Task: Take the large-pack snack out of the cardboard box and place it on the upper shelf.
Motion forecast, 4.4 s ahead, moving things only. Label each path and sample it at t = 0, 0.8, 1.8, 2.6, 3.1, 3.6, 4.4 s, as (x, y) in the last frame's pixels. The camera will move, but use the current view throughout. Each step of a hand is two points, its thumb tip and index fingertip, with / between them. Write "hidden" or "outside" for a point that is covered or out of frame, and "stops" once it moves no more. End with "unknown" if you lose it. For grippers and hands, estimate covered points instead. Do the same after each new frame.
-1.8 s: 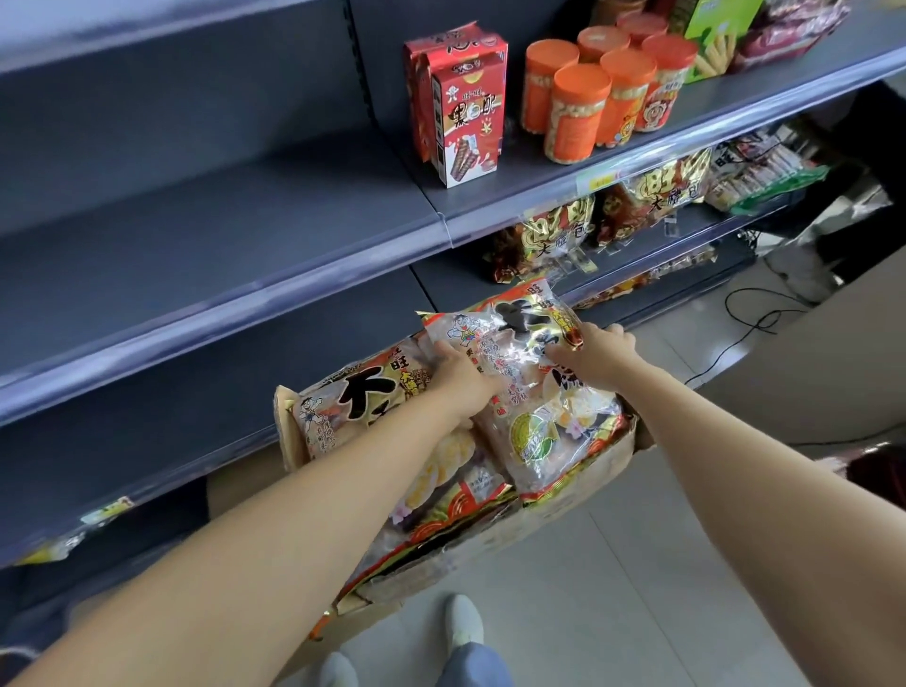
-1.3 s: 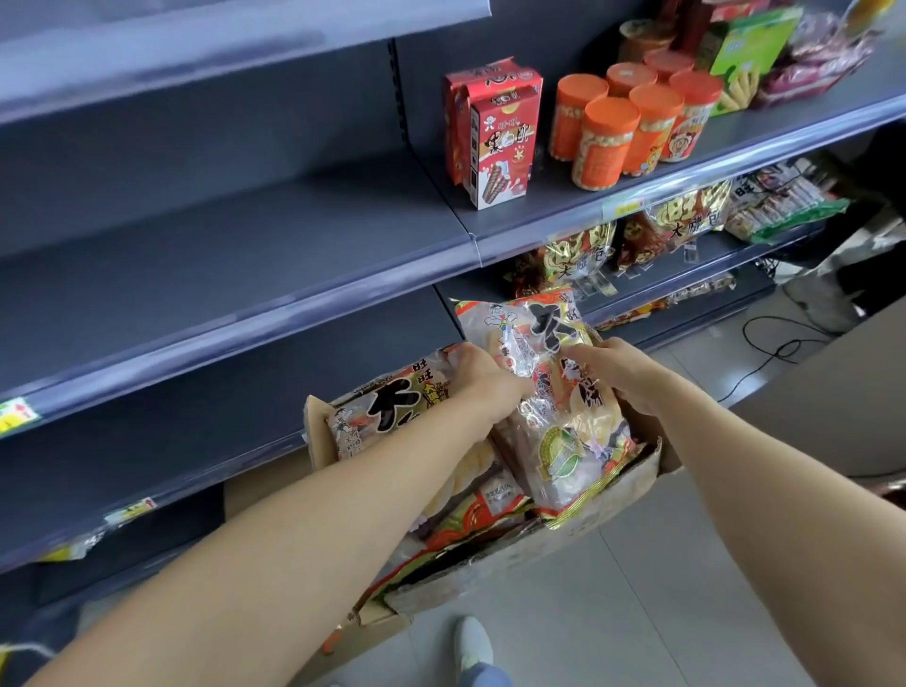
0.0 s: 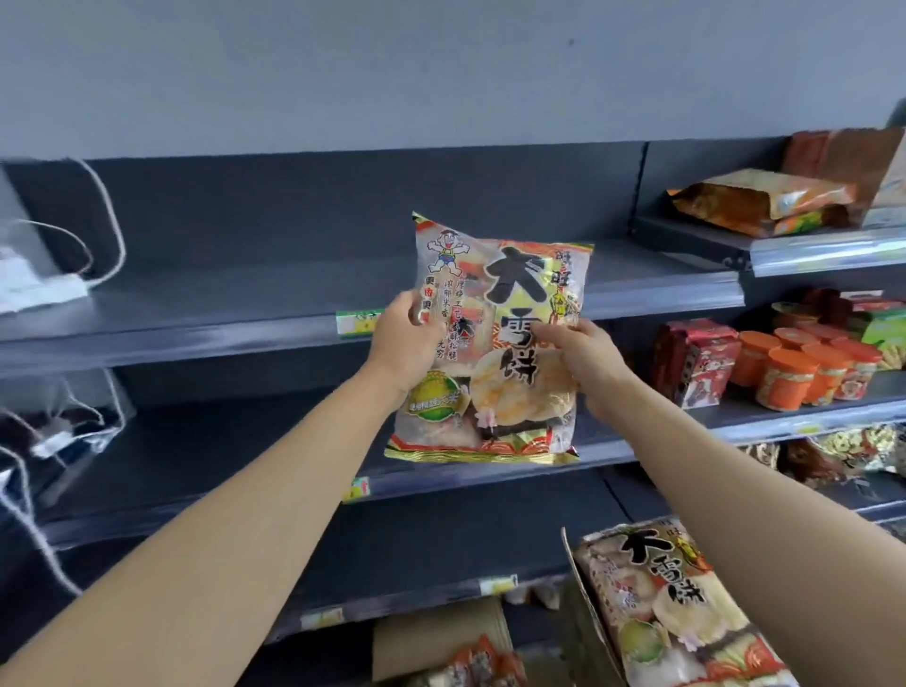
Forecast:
large white rice cracker bag: (491, 347) (247, 198) (208, 206) stops
large white rice cracker bag: (672, 606) (672, 606) (672, 606) (672, 606) (672, 606) (677, 611) (690, 590)
left hand: (441, 318)/(439, 298) (164, 199)/(148, 161) (156, 210)/(150, 196) (220, 206)/(226, 193) (503, 363)/(516, 355) (641, 549)/(638, 548) (670, 547)/(653, 564)
right hand: (530, 330)/(539, 330) (264, 180)/(293, 163) (229, 213)/(244, 193) (259, 224)/(272, 216) (542, 353)/(554, 355) (700, 537)/(731, 558) (700, 523)/(728, 535)

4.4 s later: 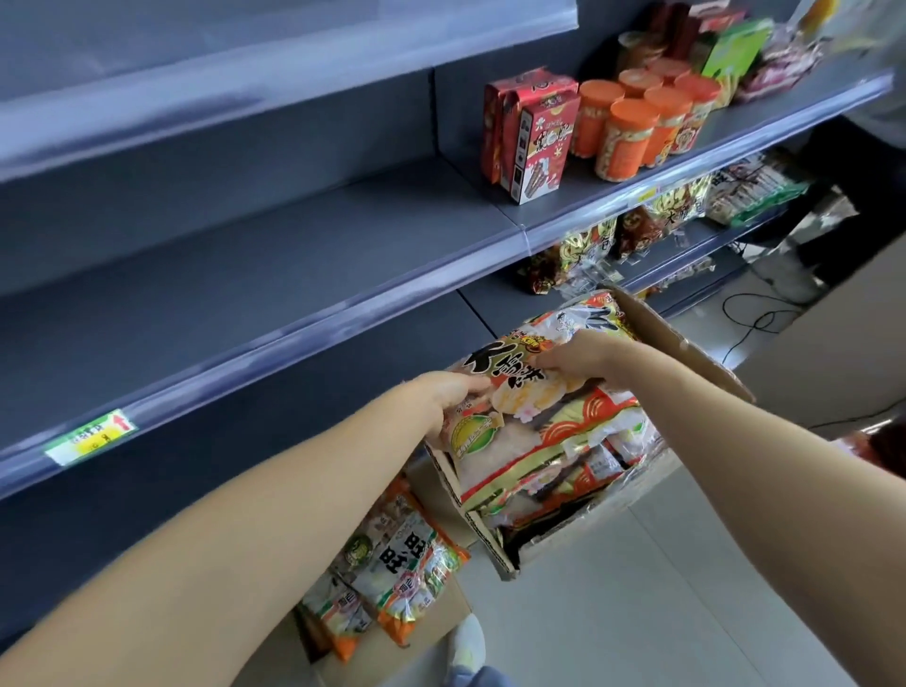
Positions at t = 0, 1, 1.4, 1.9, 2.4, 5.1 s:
large white rice cracker bag: (531, 404) outside outside outside outside hidden
large white rice cracker bag: (612, 382) (612, 382) hidden hidden hidden (612, 362)
left hand: (502, 386)/(488, 404) outside outside outside outside (602, 364)/(570, 342)
right hand: (530, 354)/(561, 351) outside outside outside outside (645, 345)/(642, 351)

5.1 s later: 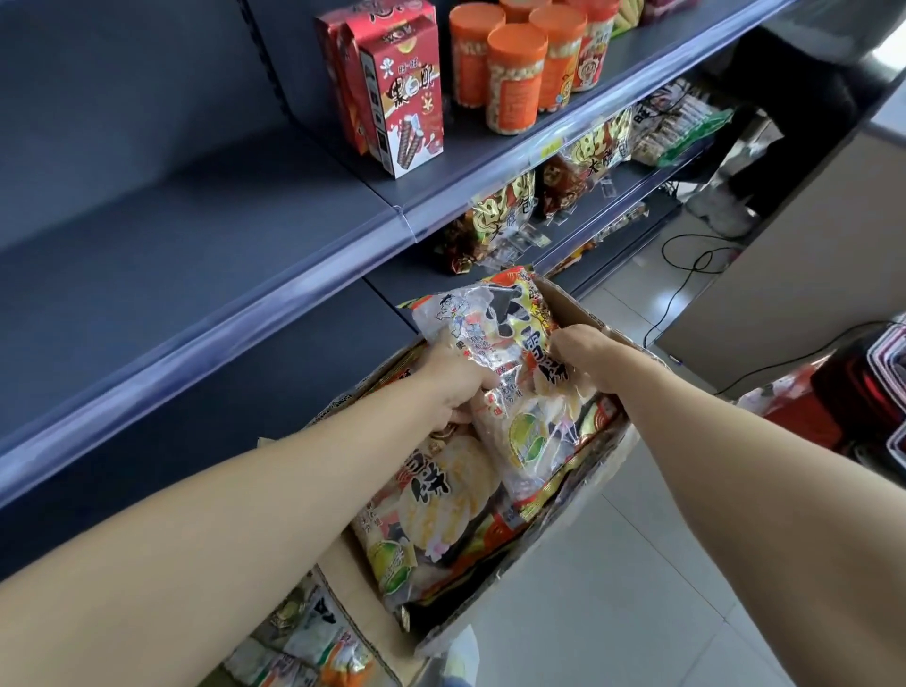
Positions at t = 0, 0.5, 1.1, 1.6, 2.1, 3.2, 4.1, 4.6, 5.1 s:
large white rice cracker bag: (512, 380) (401, 302) hidden hidden outside outside outside stops
large white rice cracker bag: (432, 507) (432, 507) (432, 507) (432, 507) (432, 507) (432, 507) (432, 507) (418, 487) (425, 470)
left hand: (500, 383)/(466, 353) (310, 320)/(304, 291) unknown
right hand: (559, 341)/(553, 352) (500, 286)/(490, 282) unknown

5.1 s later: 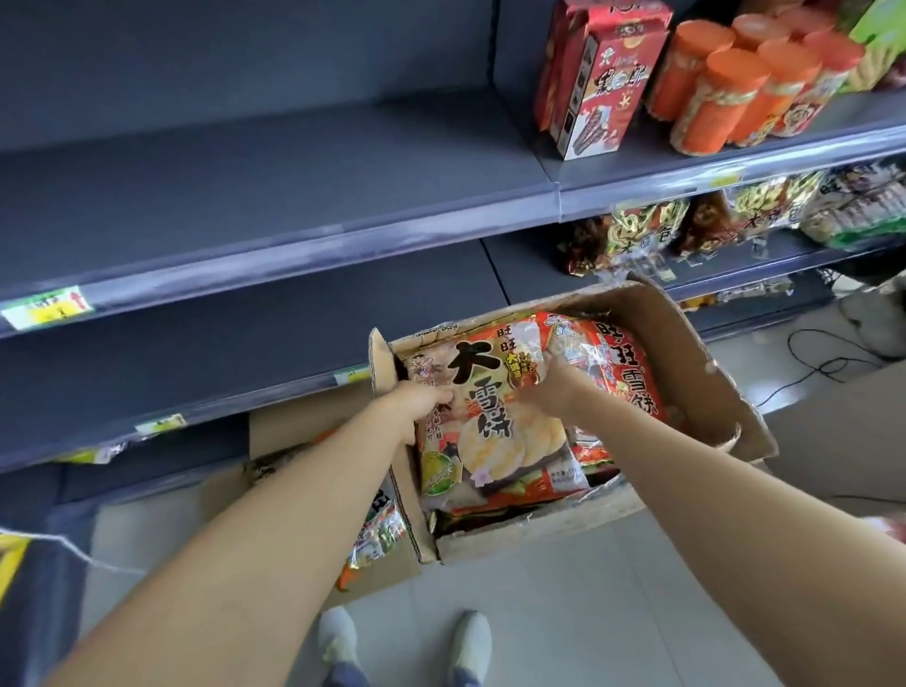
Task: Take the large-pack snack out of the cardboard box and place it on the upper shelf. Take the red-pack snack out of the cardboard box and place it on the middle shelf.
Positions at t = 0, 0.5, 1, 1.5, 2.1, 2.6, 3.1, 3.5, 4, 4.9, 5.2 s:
large white rice cracker bag: (488, 418) (496, 379) (407, 97) outside outside outside outside outside stops
left hand: (453, 400)/(435, 401) (475, 373)/(434, 347) (297, 40)/outside unknown
right hand: (510, 394)/(533, 370) (527, 376)/(550, 370) (432, 73)/(496, 69) unknown

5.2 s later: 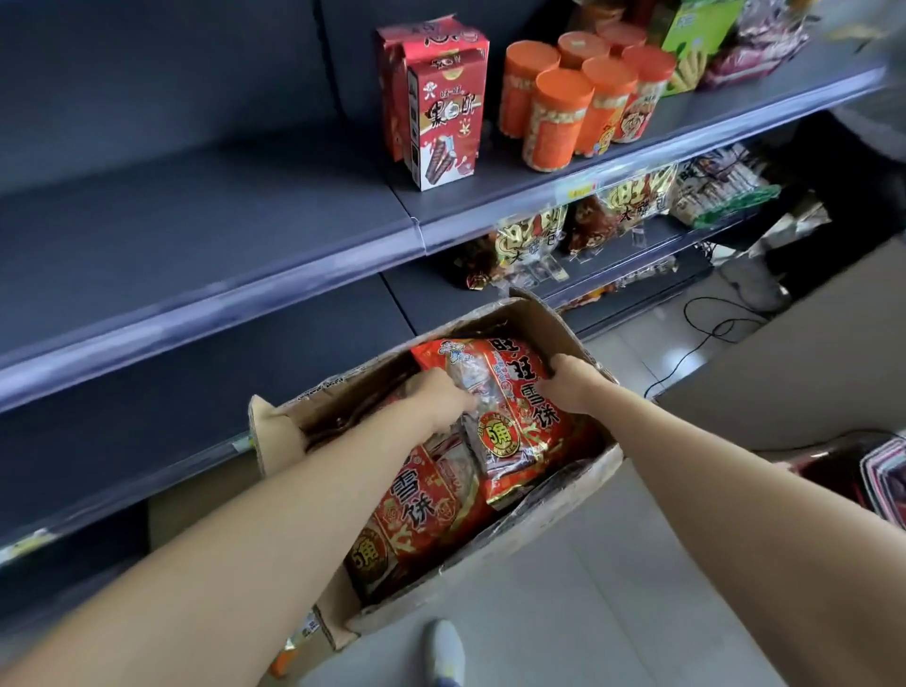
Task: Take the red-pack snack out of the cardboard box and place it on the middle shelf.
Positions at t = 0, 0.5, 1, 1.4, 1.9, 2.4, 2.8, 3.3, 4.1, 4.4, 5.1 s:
red rice cracker bag: (503, 408) (504, 411) (445, 385) (201, 412) outside outside outside outside outside outside outside
left hand: (477, 402)/(461, 400) (464, 393)/(455, 373) (400, 359)/(386, 361) (16, 384)/outside outside outside outside outside outside outside outside
right hand: (540, 379)/(548, 376) (517, 368)/(548, 378) (486, 329)/(520, 353) (254, 404)/(319, 385) outside outside outside outside outside outside outside

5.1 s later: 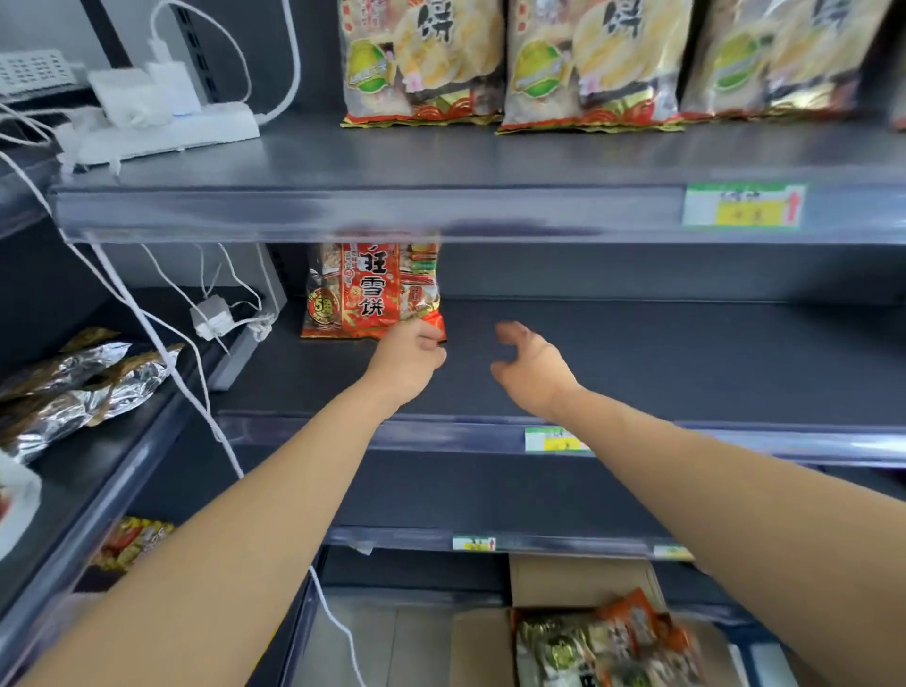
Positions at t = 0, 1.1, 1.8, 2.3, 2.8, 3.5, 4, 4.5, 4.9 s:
red rice cracker bag: hidden outside outside outside outside (506, 352) (388, 332) (392, 319) (388, 312)
left hand: (442, 350)/(442, 333) outside outside outside outside (524, 387)/(489, 351) (339, 329)/(328, 311) (346, 328)/(322, 306) (345, 332)/(303, 308)
right hand: (501, 359)/(498, 319) outside outside outside outside (651, 377)/(657, 302) (428, 336)/(455, 279) (429, 339)/(429, 302) (412, 341)/(430, 317)

